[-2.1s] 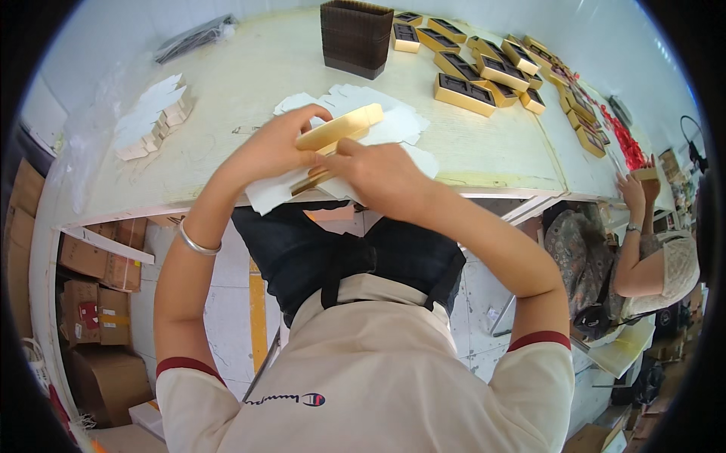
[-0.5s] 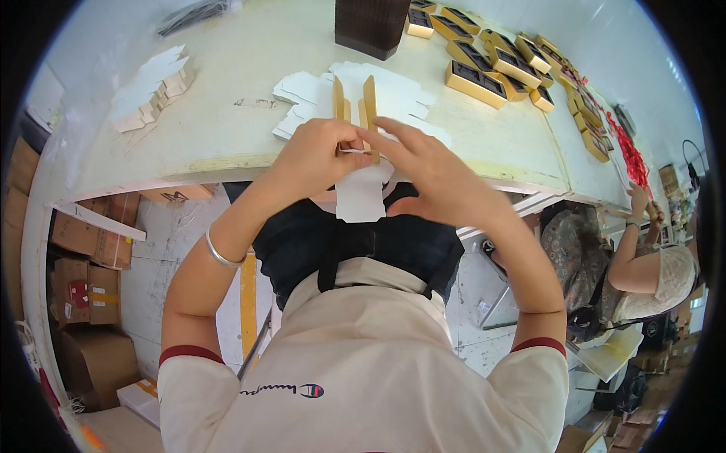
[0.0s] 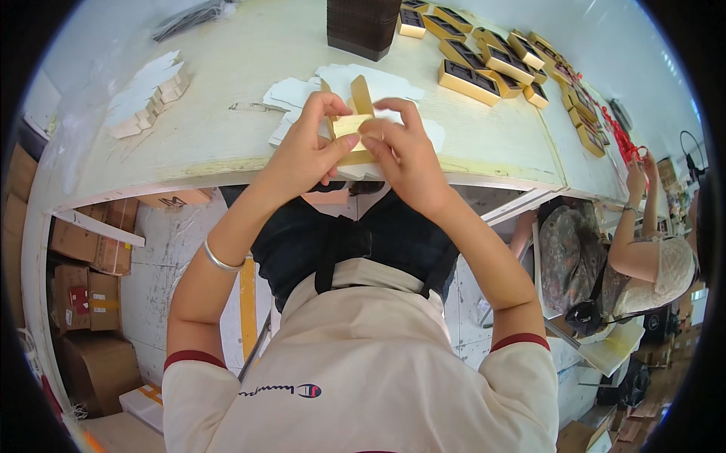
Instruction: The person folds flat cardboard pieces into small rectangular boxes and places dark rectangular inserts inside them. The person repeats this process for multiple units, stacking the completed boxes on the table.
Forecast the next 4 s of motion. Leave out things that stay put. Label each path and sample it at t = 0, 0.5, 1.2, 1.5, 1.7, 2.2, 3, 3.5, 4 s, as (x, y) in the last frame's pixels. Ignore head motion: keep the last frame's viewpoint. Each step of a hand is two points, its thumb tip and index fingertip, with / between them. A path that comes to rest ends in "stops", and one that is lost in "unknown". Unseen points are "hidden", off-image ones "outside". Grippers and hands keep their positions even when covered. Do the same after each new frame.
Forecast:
gold cardboard box: (351, 127) (355, 125) (359, 150) (359, 138) (354, 130) (351, 124) (350, 118) (357, 126) (355, 132)
left hand: (355, 130)/(351, 116) (352, 164)/(343, 153) (321, 157)/(324, 130) (331, 178)/(342, 140) (340, 176)/(332, 155) (363, 165)/(346, 158) (357, 143)/(349, 135) (357, 169)/(340, 158) (342, 158)/(333, 114)
right hand: (366, 146)/(368, 126) (379, 168)/(370, 154) (409, 157)/(375, 133) (397, 176)/(383, 150) (378, 168)/(382, 155) (389, 177)/(371, 130) (367, 147)/(369, 140) (379, 128)/(367, 113) (370, 105)/(366, 102)

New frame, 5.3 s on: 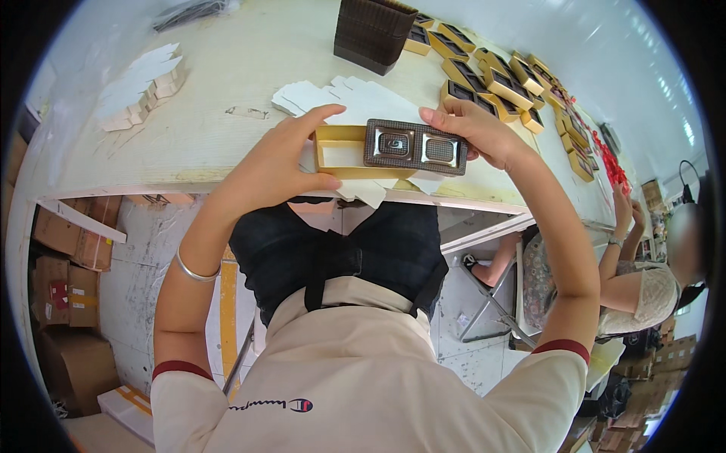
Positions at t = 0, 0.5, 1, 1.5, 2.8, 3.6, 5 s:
gold cardboard box: (357, 153) (362, 159) (360, 168) (350, 167) (456, 77) stops
dark plastic insert tray: (415, 147) (365, 136) (357, 149) (346, 153) (454, 69) stops
gold cardboard box: hidden hidden (375, 113) (375, 113) (356, 162) (362, 152) (355, 165)
left hand: (334, 186)/(343, 111) (322, 172)/(339, 119) (362, 181)/(356, 116) (349, 163)/(351, 118) (330, 224)/(336, 156) (318, 183)/(318, 164) (337, 172)/(330, 164)
right hand: (419, 111)/(438, 130) (396, 98)/(402, 119) (398, 158)/(377, 143) (388, 172)/(365, 149) (390, 200)/(386, 151) (390, 184)/(389, 179) (380, 178)/(385, 171)

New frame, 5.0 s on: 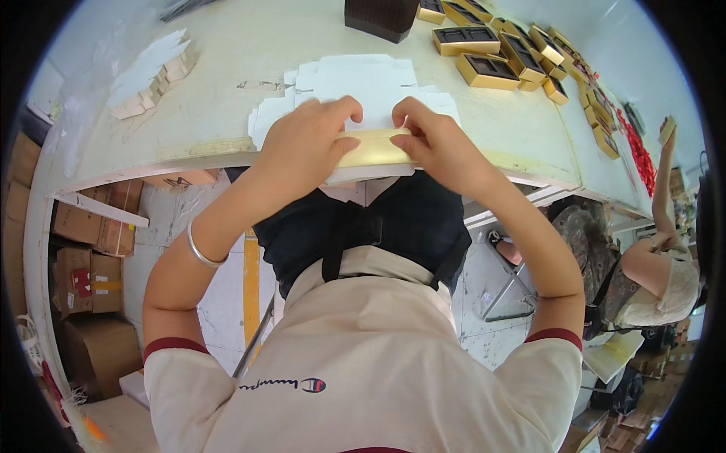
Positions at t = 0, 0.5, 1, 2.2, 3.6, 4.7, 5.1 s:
gold cardboard box: (369, 127) (364, 126) (399, 50) (375, 109) (355, 125) (365, 120) (367, 114)
left hand: (352, 137)/(345, 130) (353, 158)/(347, 145) (365, 99)/(344, 75) (346, 151)/(349, 116) (326, 108)/(357, 82) (371, 148)/(366, 144) (374, 137)/(368, 138)
right hand: (398, 143)/(402, 136) (395, 155)/(390, 147) (427, 49)/(430, 49) (371, 135)/(381, 126) (389, 161)/(377, 149) (404, 197)/(376, 143) (395, 186)/(391, 148)

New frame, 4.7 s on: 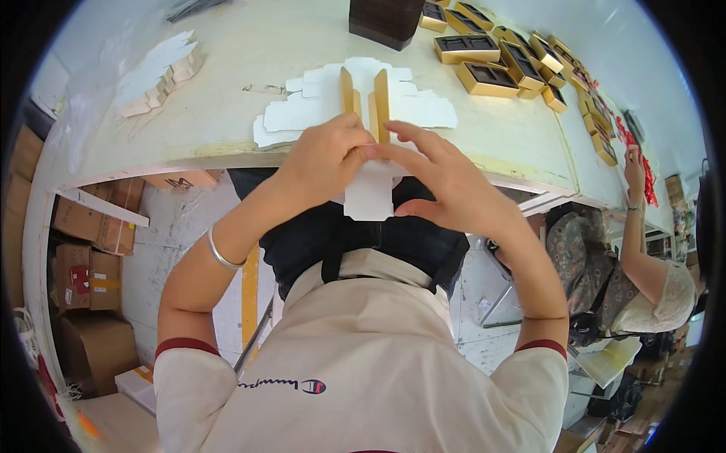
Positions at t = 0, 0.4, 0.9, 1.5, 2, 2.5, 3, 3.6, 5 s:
gold cardboard box: (366, 127) (370, 120) (365, 112) (366, 114) (364, 115) (373, 135) (381, 142) (384, 156) (374, 137)
left hand: (372, 154)/(367, 150) (375, 143)/(369, 145) (370, 131)/(371, 114) (354, 149)/(350, 143) (351, 153)/(342, 145) (339, 165)/(342, 117) (347, 170)/(347, 115) (346, 131)/(345, 111) (336, 137)/(360, 88)
right hand: (404, 202)/(377, 149) (395, 191)/(391, 154) (391, 140)/(390, 125) (383, 161)/(382, 148) (376, 157)/(377, 146) (367, 162)/(373, 144) (358, 127)/(360, 115) (353, 123)/(357, 119) (403, 126)/(400, 121)

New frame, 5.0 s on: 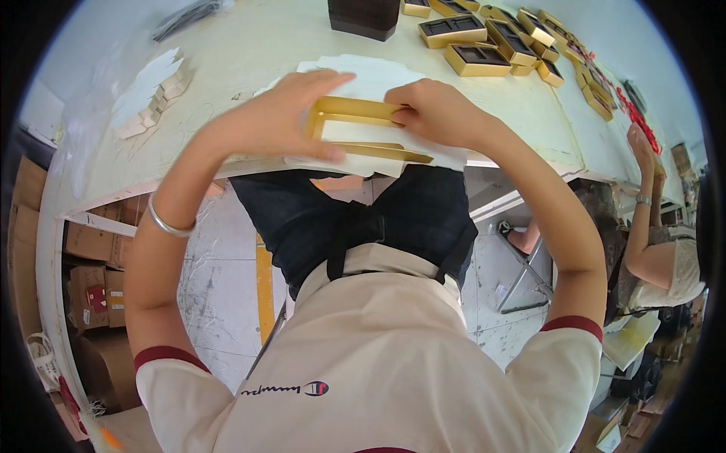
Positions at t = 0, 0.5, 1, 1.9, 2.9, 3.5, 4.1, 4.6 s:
gold cardboard box: (365, 130) (361, 125) (341, 115) (344, 107) (348, 108) (358, 120) stops
left hand: (327, 134)/(346, 82) (333, 133)/(366, 99) (335, 158)/(329, 150) (357, 144)/(359, 130) (345, 142)/(338, 138) (347, 156)/(336, 140) (335, 154)/(336, 97) (348, 153)/(333, 138)
right hand: (395, 116)/(392, 112) (411, 147)/(388, 137) (371, 146)/(386, 139) (388, 182)/(357, 149) (380, 144)/(367, 132) (378, 114)/(366, 98) (400, 158)/(394, 93) (404, 15)/outside

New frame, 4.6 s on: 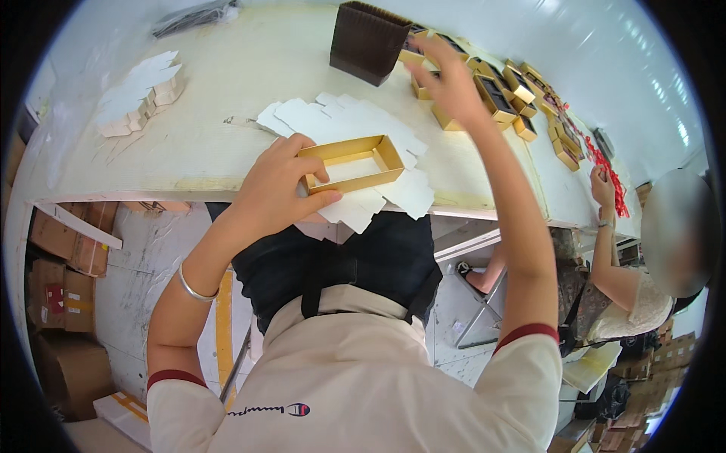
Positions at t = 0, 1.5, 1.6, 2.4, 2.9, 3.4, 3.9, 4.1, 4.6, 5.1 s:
gold cardboard box: (349, 165) (351, 174) (351, 180) (352, 182) (345, 183) (351, 150) (355, 160) (452, 89) hidden hidden
dark plastic insert tray: hidden (353, 158) (354, 160) (354, 168) (349, 173) (352, 142) (357, 152) (456, 80) hidden hidden
flat white cardboard blank: hidden hidden hidden hidden hidden (344, 195) (344, 195) (344, 195) (339, 162) (343, 156)
left hand: (332, 196)/(319, 180) (324, 196)/(338, 143) (325, 193)/(338, 141) (362, 197)/(353, 138) (331, 203)/(353, 142) (312, 189)/(320, 124) (322, 167)/(335, 119) (328, 228)/(338, 179) unknown
right hand: (403, 65)/(409, 42) (392, 148)/(389, 134) (408, 176)/(390, 153) (390, 175)/(373, 165) (358, 221)/(369, 173) (370, 201)/(397, 143) (382, 201)/(398, 139) (464, 122)/(480, 87) (371, 205)/(377, 153) (384, 206)/(379, 187)

